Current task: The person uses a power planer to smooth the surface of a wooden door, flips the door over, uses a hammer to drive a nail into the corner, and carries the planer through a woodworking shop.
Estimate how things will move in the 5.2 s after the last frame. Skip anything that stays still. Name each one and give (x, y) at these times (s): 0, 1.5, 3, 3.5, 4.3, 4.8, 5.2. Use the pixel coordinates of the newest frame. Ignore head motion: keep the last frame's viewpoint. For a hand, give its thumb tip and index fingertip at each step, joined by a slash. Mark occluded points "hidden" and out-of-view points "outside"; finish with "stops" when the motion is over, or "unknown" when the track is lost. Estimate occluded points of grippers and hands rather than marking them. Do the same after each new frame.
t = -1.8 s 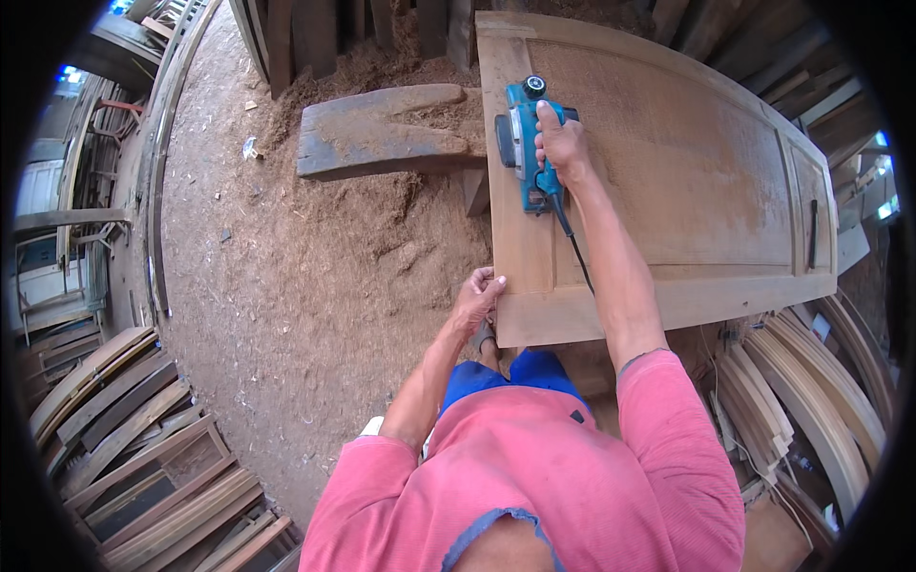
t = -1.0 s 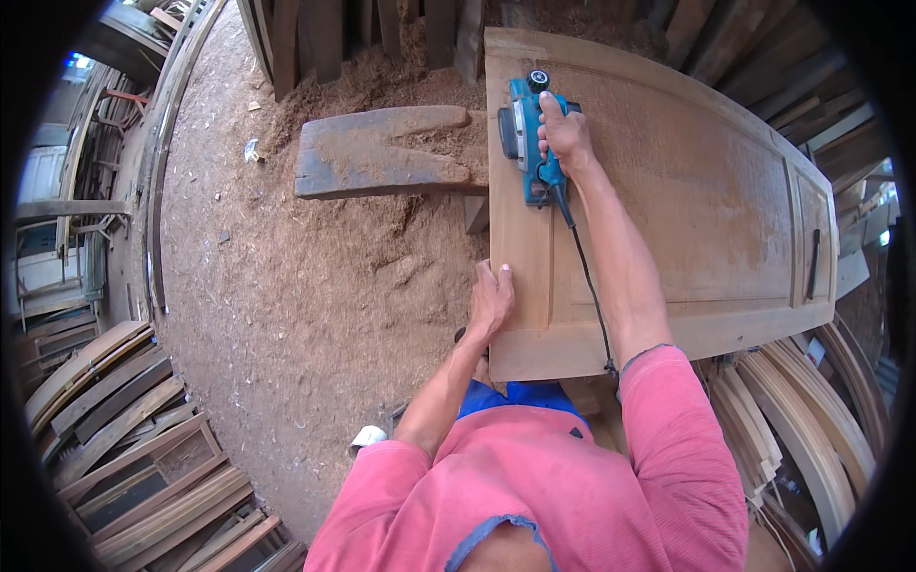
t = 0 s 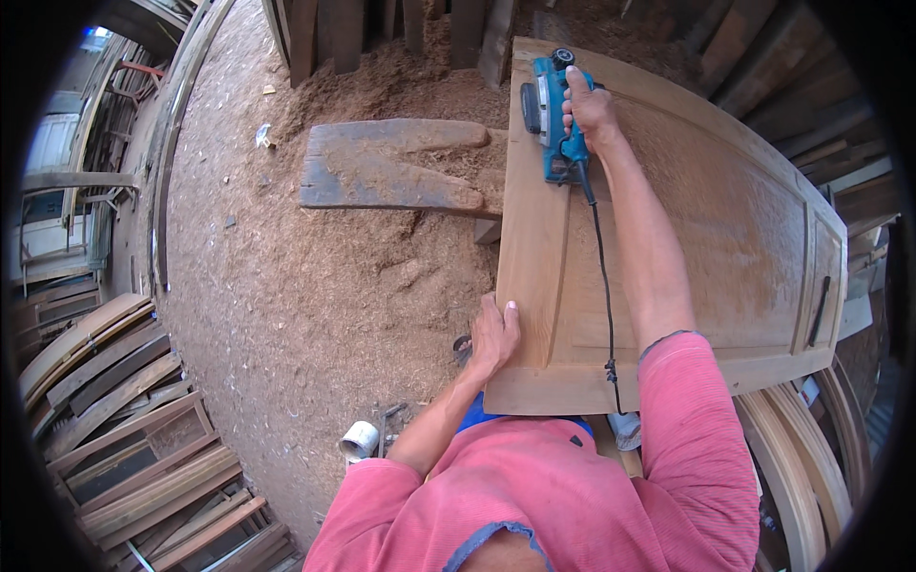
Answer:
teal electric power planer: (555, 114) (559, 242) (513, 350) (515, 302) (529, 216) (533, 169) (537, 137)
left hand: (510, 306)/(496, 295) (496, 290)/(494, 289) (464, 354)/(476, 359) (464, 344)/(475, 348) (502, 314)/(503, 316) stops
right hand: (567, 68)/(567, 96) (578, 209)/(564, 227) (532, 341)/(520, 351) (534, 281)/(526, 293) (545, 173)/(541, 198) (546, 123)/(543, 150) (547, 86)/(545, 116)

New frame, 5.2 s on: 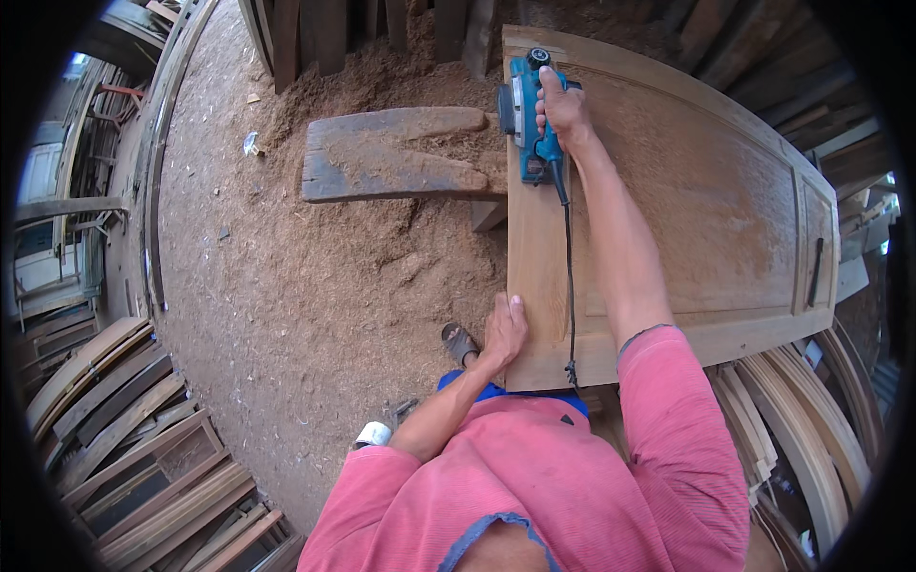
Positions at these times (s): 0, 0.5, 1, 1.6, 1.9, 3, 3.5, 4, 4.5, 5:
teal electric power planer: (535, 117) (533, 91) (529, 64) (534, 89) (537, 183) (520, 380) (519, 329) (519, 268) (518, 206) (518, 133)
left hand: (517, 299)/(509, 300) (517, 301)/(509, 298) (516, 303)/(509, 298) (513, 300)/(508, 302) (499, 294)/(502, 292) (465, 300)/(506, 311) (467, 304)/(506, 309) (471, 300)/(506, 314) (501, 286)/(527, 299) (514, 293)/(514, 299)
right hand: (541, 69)/(541, 97) (539, 44)/(539, 70) (534, 16)/(533, 41) (540, 40)/(537, 65) (555, 138)/(547, 159) (532, 396)/(525, 399) (535, 324)/(522, 335) (534, 248)/(526, 265) (531, 171)/(527, 193) (527, 89)/(525, 116)

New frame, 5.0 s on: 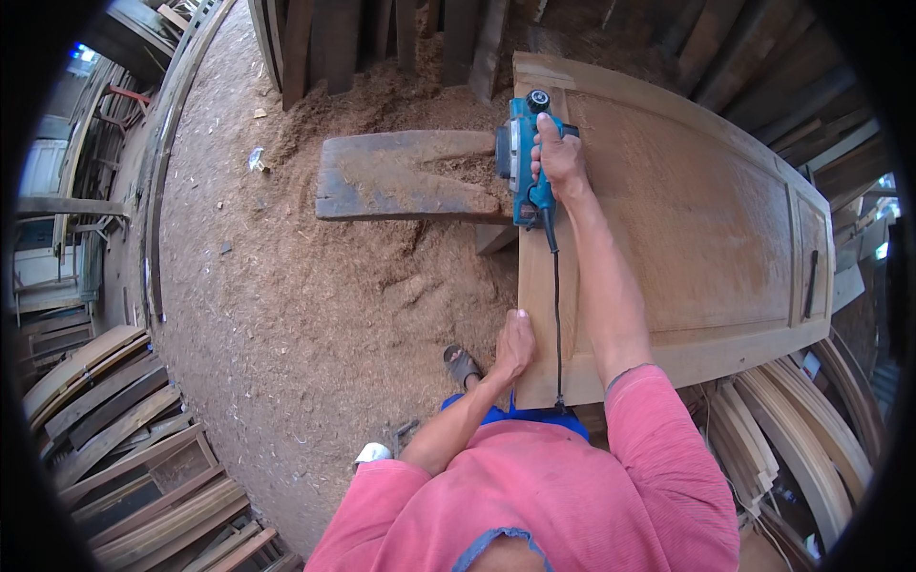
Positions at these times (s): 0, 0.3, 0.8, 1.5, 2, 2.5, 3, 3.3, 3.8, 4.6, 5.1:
teal electric power planer: (531, 157) (529, 124) (524, 81) (594, 254) (632, 432) (591, 477) (585, 450) (607, 441) (629, 435) (650, 434) (664, 422)
left hand: (523, 313)/(522, 319) (522, 315)/(521, 322) (522, 316)/(520, 321) (517, 302)/(517, 306) (524, 337)/(516, 341) (520, 340)/(514, 338) (550, 329)/(550, 288) (571, 279)/(554, 239) (558, 269)/(545, 230) (584, 207)/(555, 184) (589, 235)/(555, 207)
right hand: (541, 116)/(538, 141) (536, 79)/(534, 105) (529, 33)/(527, 58) (612, 225)/(599, 242) (666, 438)/(648, 430) (627, 471)/(611, 473) (600, 439)/(586, 449) (619, 430)/(605, 441) (627, 423)/(617, 443) (655, 419)/(639, 435) (651, 415)/(649, 425)

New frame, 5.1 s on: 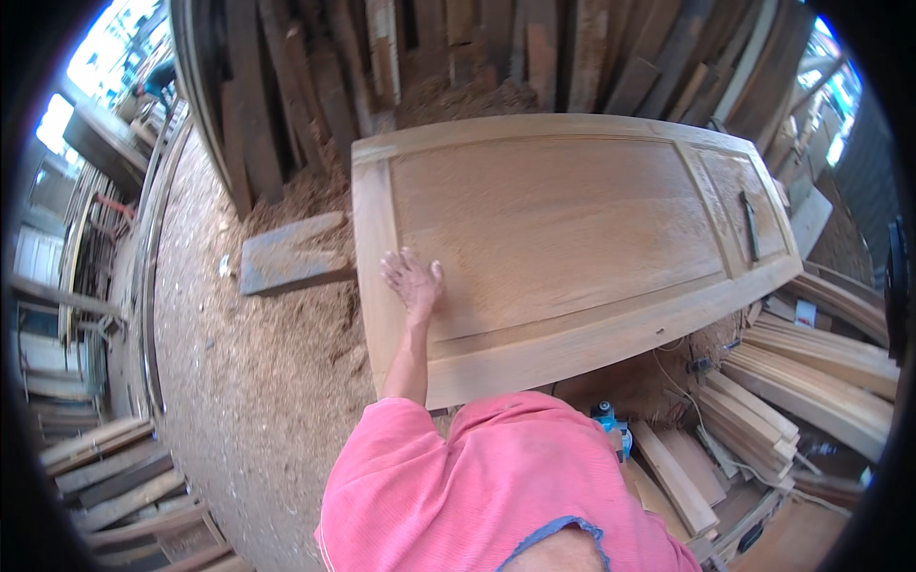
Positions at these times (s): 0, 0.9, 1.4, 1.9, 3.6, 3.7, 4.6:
teal electric power planer: (610, 426) (606, 424) (604, 430) (597, 444) (600, 438) (599, 435) (604, 428)
left hand: (435, 264)/(398, 250) (370, 289)/(373, 293) (467, 275)/(454, 257) outside (418, 278)/(394, 257) (415, 281)/(390, 261) (398, 274)/(359, 266)
right hand: (588, 422)/(597, 434) (589, 416)/(598, 428) (585, 422)/(595, 433) (573, 435)/(583, 449) (587, 424)/(588, 443) (587, 423)/(588, 441) (587, 422)/(595, 435)

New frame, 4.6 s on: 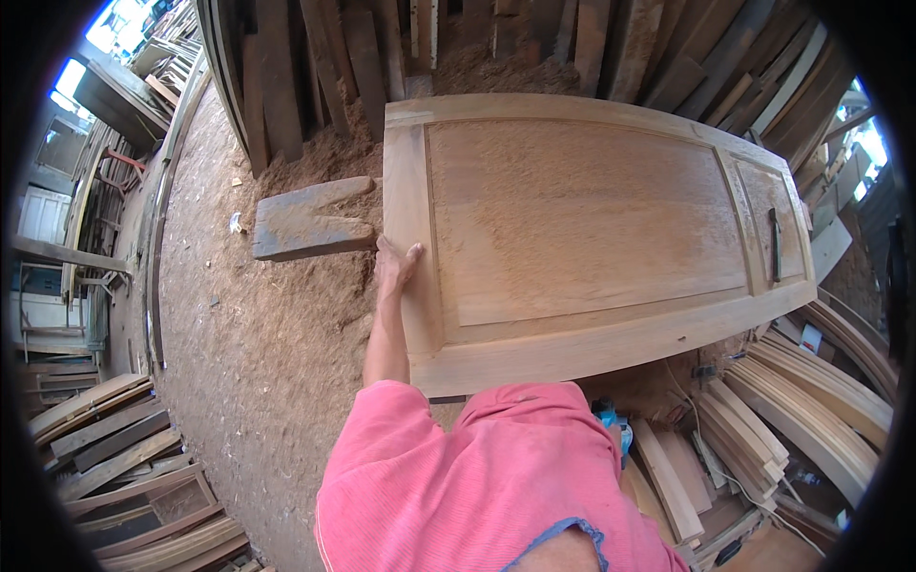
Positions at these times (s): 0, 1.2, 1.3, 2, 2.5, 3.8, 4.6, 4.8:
teal electric power planer: (610, 426) (609, 425) (610, 426) (607, 422) (607, 422) (603, 422) (663, 408) (674, 365)
left hand: (420, 249)/(379, 236) (393, 243)/(386, 244) (397, 241)/(385, 245) (407, 240)/(381, 241) (390, 241)/(382, 241) (387, 235)/(360, 232) (390, 240)/(371, 238) (389, 241)/(375, 238)
right hand: (594, 418)/(599, 431) (592, 415)/(598, 429) (593, 416)/(598, 430) (590, 417)/(596, 432) (587, 414)/(596, 423) (587, 411)/(593, 423) (683, 399)/(672, 408) (697, 355)/(687, 362)

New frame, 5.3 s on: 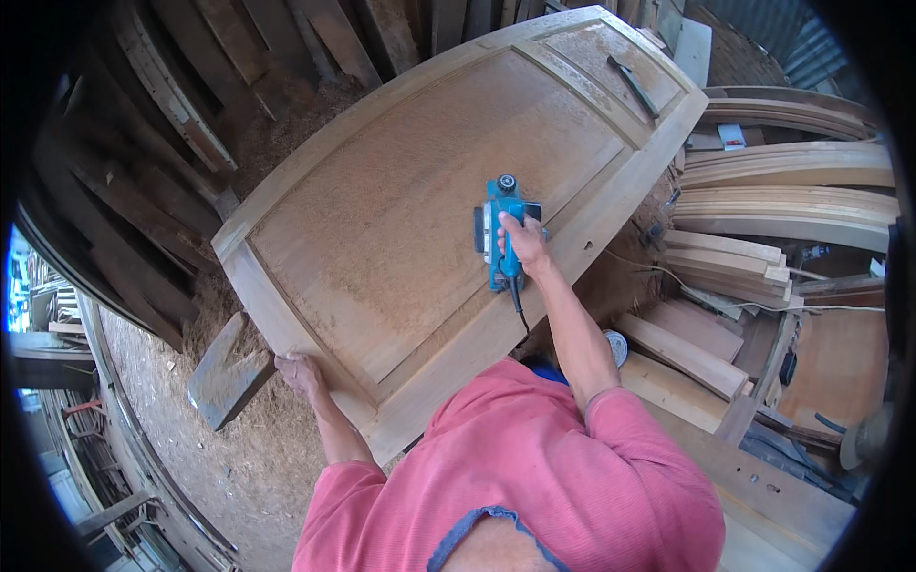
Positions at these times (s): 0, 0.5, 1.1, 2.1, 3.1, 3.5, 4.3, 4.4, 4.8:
cream power strip: hidden hidden (612, 243) (612, 243) (612, 243) (634, 256) (636, 263) (629, 276) (640, 278)
left hand: (290, 355)/(281, 357) (506, 339)/(500, 318) (514, 334)/(524, 341) (568, 311)/(559, 312) (622, 289)/(615, 294) (643, 325)/(639, 326) (672, 299)/(665, 306) (675, 315)/(669, 321) (635, 265)/(621, 278)
right hand: (503, 214)/(501, 223) (571, 324)/(566, 334) (550, 336)/(540, 352) (539, 337)/(529, 340) (609, 311)/(595, 316) (633, 271)/(624, 271) (642, 263)/(630, 268) (640, 271)/(634, 273) (647, 276)/(640, 279)

